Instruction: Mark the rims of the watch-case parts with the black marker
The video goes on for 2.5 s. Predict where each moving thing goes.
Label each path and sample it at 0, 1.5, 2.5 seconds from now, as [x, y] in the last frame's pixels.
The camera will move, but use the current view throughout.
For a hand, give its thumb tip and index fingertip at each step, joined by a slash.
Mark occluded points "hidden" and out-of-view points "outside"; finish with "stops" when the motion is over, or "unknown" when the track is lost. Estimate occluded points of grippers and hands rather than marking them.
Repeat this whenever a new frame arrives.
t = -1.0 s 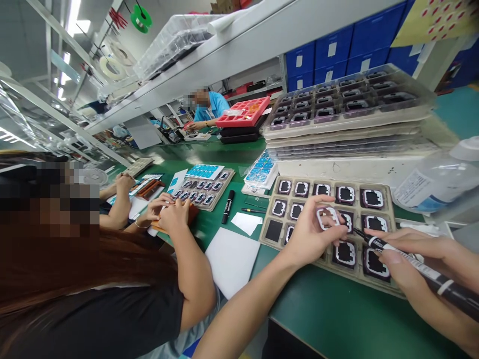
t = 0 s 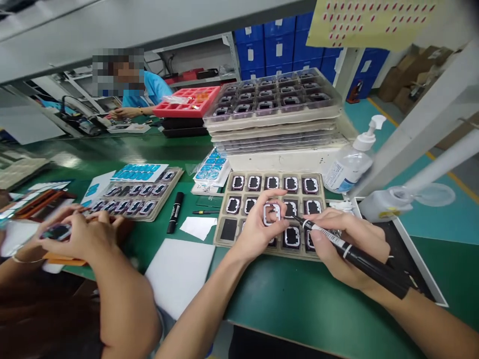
black marker: [346, 251] [335, 244] [331, 239]
left hand: [293, 223]/[285, 193] [292, 210]/[281, 200] [287, 215]/[278, 204]

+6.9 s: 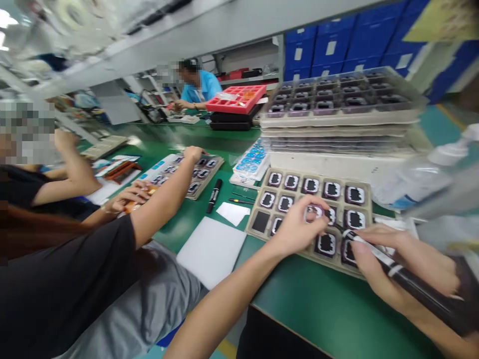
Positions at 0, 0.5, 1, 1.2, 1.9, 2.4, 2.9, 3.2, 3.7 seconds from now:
purple watch-case part with white rim: [314, 214] [311, 215] [318, 222] [317, 222] [326, 225] [329, 226] [321, 223] [324, 222] [329, 222]
black marker: [391, 264] [387, 268] [384, 260] [377, 258] [364, 250] [369, 250] [396, 256] [393, 256] [378, 259]
left hand: [329, 221]/[327, 210] [325, 222]/[329, 205] [334, 227]/[330, 218] [337, 229]/[330, 216] [331, 240]/[337, 208] [337, 241]/[332, 205] [337, 242]/[342, 208] [340, 243]/[341, 211] [346, 239]/[344, 204]
right hand: [353, 240]/[359, 239] [352, 240]/[356, 238] [358, 239]/[360, 233] [354, 234]/[353, 223] [341, 236]/[333, 220] [346, 236]/[338, 217] [362, 231]/[363, 214] [357, 230]/[360, 213] [347, 235]/[346, 222]

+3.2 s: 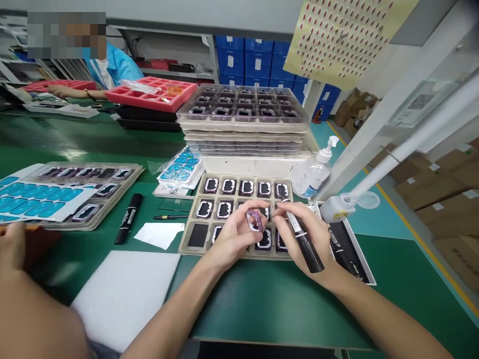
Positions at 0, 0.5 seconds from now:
black marker: [301, 236] [293, 242]
right hand: [279, 221]/[277, 207] [273, 227]/[268, 217]

